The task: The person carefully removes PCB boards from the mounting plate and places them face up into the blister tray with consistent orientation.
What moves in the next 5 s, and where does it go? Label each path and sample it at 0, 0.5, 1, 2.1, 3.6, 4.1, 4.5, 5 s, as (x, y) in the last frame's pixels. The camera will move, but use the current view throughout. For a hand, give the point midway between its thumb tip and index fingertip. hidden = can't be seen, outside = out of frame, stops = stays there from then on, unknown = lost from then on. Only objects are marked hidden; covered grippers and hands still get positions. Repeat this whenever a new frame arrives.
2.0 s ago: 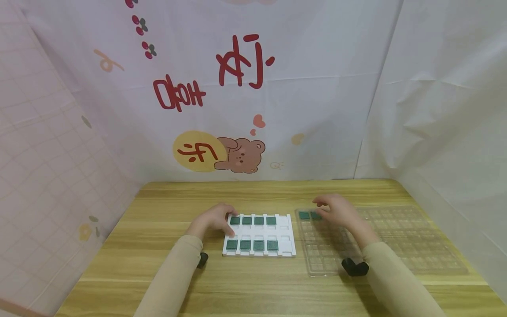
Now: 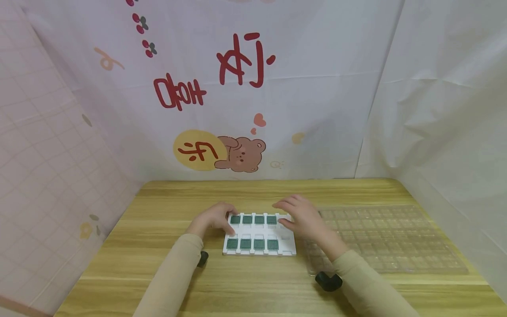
right hand: (277, 215) (271, 215) (271, 217) stops

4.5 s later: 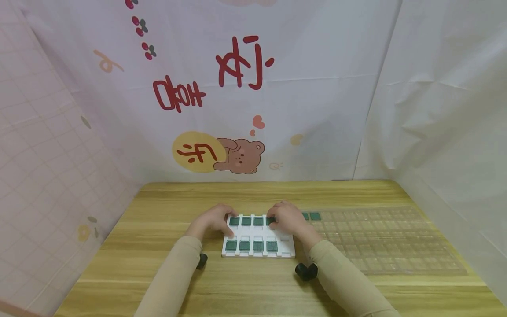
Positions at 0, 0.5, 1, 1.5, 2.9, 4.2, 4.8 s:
small green square PCB: (271, 221) (270, 219) (271, 217) (275, 216) (311, 216) (326, 213) (327, 213)
right hand: (269, 223) (268, 221) (269, 219) (274, 218) (311, 218) (327, 214) (328, 215)

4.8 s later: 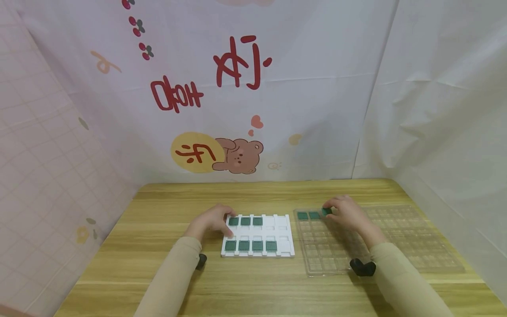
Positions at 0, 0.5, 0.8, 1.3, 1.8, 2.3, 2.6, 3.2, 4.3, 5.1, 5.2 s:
right hand: (327, 214) (327, 215) (327, 215) (327, 214) (327, 215) (326, 215) (326, 213) (323, 212) (302, 219) (283, 232) (280, 233)

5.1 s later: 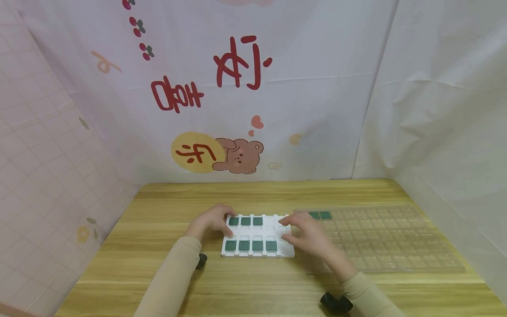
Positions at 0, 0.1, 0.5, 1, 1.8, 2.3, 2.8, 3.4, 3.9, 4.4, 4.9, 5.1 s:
right hand: (283, 232) (280, 234) (273, 239) (270, 246) stops

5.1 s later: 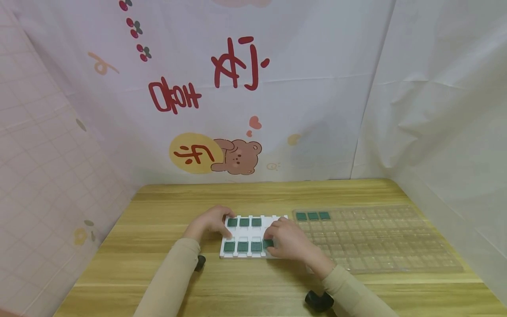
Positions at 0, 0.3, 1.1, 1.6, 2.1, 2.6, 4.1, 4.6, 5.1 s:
small green square PCB: (268, 244) (269, 238) (286, 219) (295, 217) (300, 217) (302, 218) (305, 224) stops
right hand: (268, 246) (269, 241) (286, 222) (296, 218) (301, 217) (305, 220) (307, 226) stops

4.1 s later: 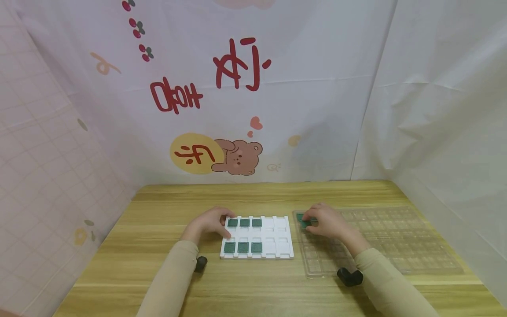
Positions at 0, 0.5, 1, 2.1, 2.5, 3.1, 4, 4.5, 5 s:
right hand: (307, 226) (307, 226) (306, 227) (303, 223) (298, 221) (288, 218) (269, 220) (259, 221) (255, 222)

